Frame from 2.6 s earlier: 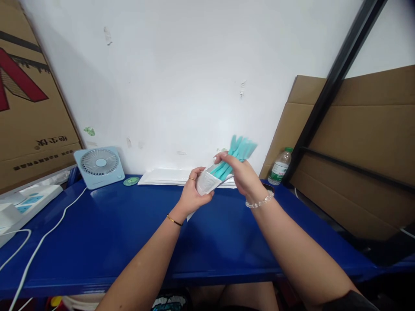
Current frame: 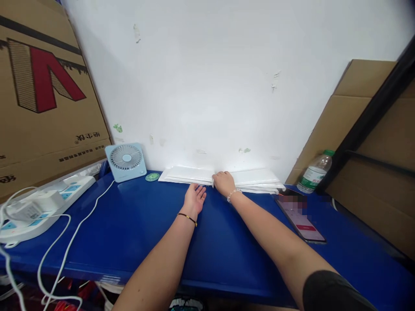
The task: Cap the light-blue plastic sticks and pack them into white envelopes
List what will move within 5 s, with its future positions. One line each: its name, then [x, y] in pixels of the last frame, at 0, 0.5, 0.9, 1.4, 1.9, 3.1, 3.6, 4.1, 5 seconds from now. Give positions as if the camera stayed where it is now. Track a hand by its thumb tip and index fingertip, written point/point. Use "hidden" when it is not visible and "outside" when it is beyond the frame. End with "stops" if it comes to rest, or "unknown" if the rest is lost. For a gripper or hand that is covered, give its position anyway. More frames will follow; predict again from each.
white padded envelope: [187, 174] [188, 173] [200, 188] [216, 179] [196, 164] [217, 194] stops
bunch of light-blue plastic sticks: hidden hidden hidden hidden [225, 207] [243, 238] stops
light-blue plastic stick: hidden hidden hidden hidden hidden [218, 225] [231, 208] [235, 211] [235, 211]
left hand: [197, 183]/[198, 184] [198, 182]/[201, 184] [197, 178]/[196, 177] [222, 171]/[209, 163] [204, 152]/[191, 146] [224, 222]/[223, 223] [228, 211]/[221, 217] [234, 220]/[229, 217] [226, 215]/[223, 212]
right hand: [215, 181]/[214, 181] [214, 178]/[213, 180] [231, 209]/[225, 199] [225, 210]/[227, 189] [225, 211]/[226, 207] [238, 217]/[237, 215] [247, 210]/[247, 211] [250, 223]/[251, 220] [252, 211]/[252, 210]

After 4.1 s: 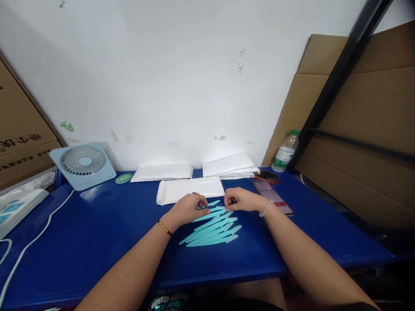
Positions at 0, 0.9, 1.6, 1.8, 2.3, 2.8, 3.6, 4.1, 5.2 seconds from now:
light-blue plastic stick: hidden [207, 226] [207, 226] [208, 224] [198, 210] hidden hidden hidden hidden
light-blue plastic stick: hidden hidden hidden hidden [200, 230] [208, 215] hidden hidden hidden
light-blue plastic stick: hidden hidden hidden hidden hidden hidden [214, 212] [207, 204] hidden
left hand: [210, 212]/[207, 209] [204, 208]/[201, 206] [201, 206]/[200, 204] [209, 208]/[206, 209] [199, 206]/[198, 208] [208, 218]/[204, 218] [213, 216]/[209, 217] [204, 210]/[203, 205] [213, 219]/[210, 219]
right hand: [227, 211]/[228, 208] [228, 200]/[229, 198] [230, 204]/[230, 201] [229, 217]/[229, 213] [230, 202]/[230, 201] [220, 214]/[222, 212] [228, 213]/[230, 213] [225, 223]/[225, 217] [224, 220]/[226, 219]

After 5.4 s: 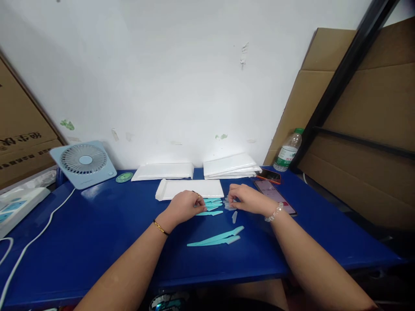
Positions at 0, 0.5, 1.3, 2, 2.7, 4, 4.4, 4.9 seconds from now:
light-blue plastic stick: [219, 236] [215, 229] hidden hidden hidden hidden hidden hidden
light-blue plastic stick: [213, 243] [213, 243] [209, 230] [202, 193] [205, 197] [208, 222] stops
small clear plastic cap: [233, 238] [233, 238] [231, 209] [229, 184] [218, 194] [222, 224] stops
left hand: [206, 210]/[203, 211] [217, 228]/[213, 225] [216, 222]/[214, 224] [202, 191]/[204, 199] [207, 197]/[206, 202] [206, 211]/[204, 211] [206, 212]/[204, 212] [210, 212]/[207, 212]
right hand: [231, 206]/[232, 205] [236, 229]/[235, 226] [228, 233]/[228, 232] [234, 185]/[231, 184] [218, 194]/[218, 196] [229, 205]/[226, 206] [227, 205]/[224, 206] [223, 207]/[222, 206]

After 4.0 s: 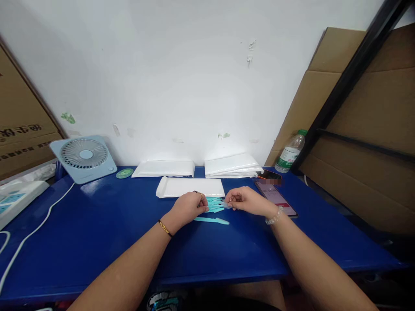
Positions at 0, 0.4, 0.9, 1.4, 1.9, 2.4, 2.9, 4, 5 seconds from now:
light-blue plastic stick: hidden [209, 208] [212, 207] [206, 219] [206, 219] [206, 219] [206, 219] hidden hidden
right hand: [231, 204]/[227, 205] [229, 204]/[225, 205] [225, 206]/[224, 205] [233, 208]/[233, 208] [235, 209]/[234, 209] [232, 209]/[231, 209] [224, 207]/[225, 208] [235, 208]/[231, 210] [230, 214]/[230, 215]

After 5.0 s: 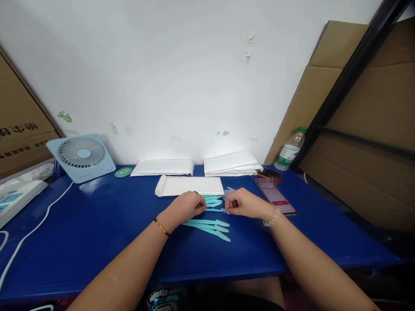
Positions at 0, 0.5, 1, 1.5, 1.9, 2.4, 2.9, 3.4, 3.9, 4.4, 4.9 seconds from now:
left hand: [204, 208]/[204, 212] [206, 209]/[205, 207] [203, 204]/[200, 209] [203, 205]/[200, 209] [204, 205]/[202, 210] [202, 203]/[202, 200] [200, 204]/[198, 206] [205, 204]/[203, 200] [198, 202]/[197, 204] [200, 204]/[197, 204] [200, 194]/[199, 197]
right hand: [229, 213]/[229, 213] [234, 199]/[233, 201] [234, 199]/[232, 203] [232, 201]/[231, 205] [225, 204]/[225, 208] [233, 197]/[230, 197] [230, 202]/[228, 205] [230, 196]/[226, 198] [231, 198]/[230, 202] [233, 199]/[232, 201] [230, 191]/[228, 192]

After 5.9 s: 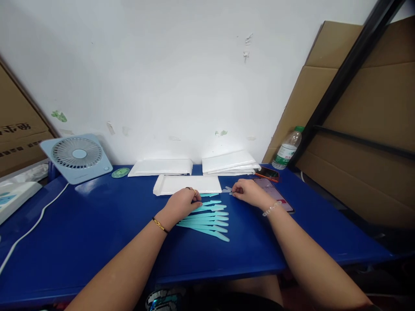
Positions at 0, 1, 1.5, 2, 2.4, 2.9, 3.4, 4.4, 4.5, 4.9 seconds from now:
small clear plastic cap: hidden hidden hidden hidden hidden hidden [230, 188] [221, 193] stops
left hand: [201, 204]/[199, 203] [204, 209]/[200, 209] [208, 209]/[204, 209] [198, 198]/[201, 192] [199, 194]/[196, 200] [202, 197]/[202, 202] [197, 196]/[200, 191] [199, 194]/[198, 199] stops
right hand: [235, 193]/[234, 194] [227, 204]/[226, 205] [223, 205]/[221, 205] [228, 194]/[227, 195] [231, 193]/[226, 194] [225, 199]/[220, 200] [236, 190]/[233, 187] [227, 195]/[224, 197] stops

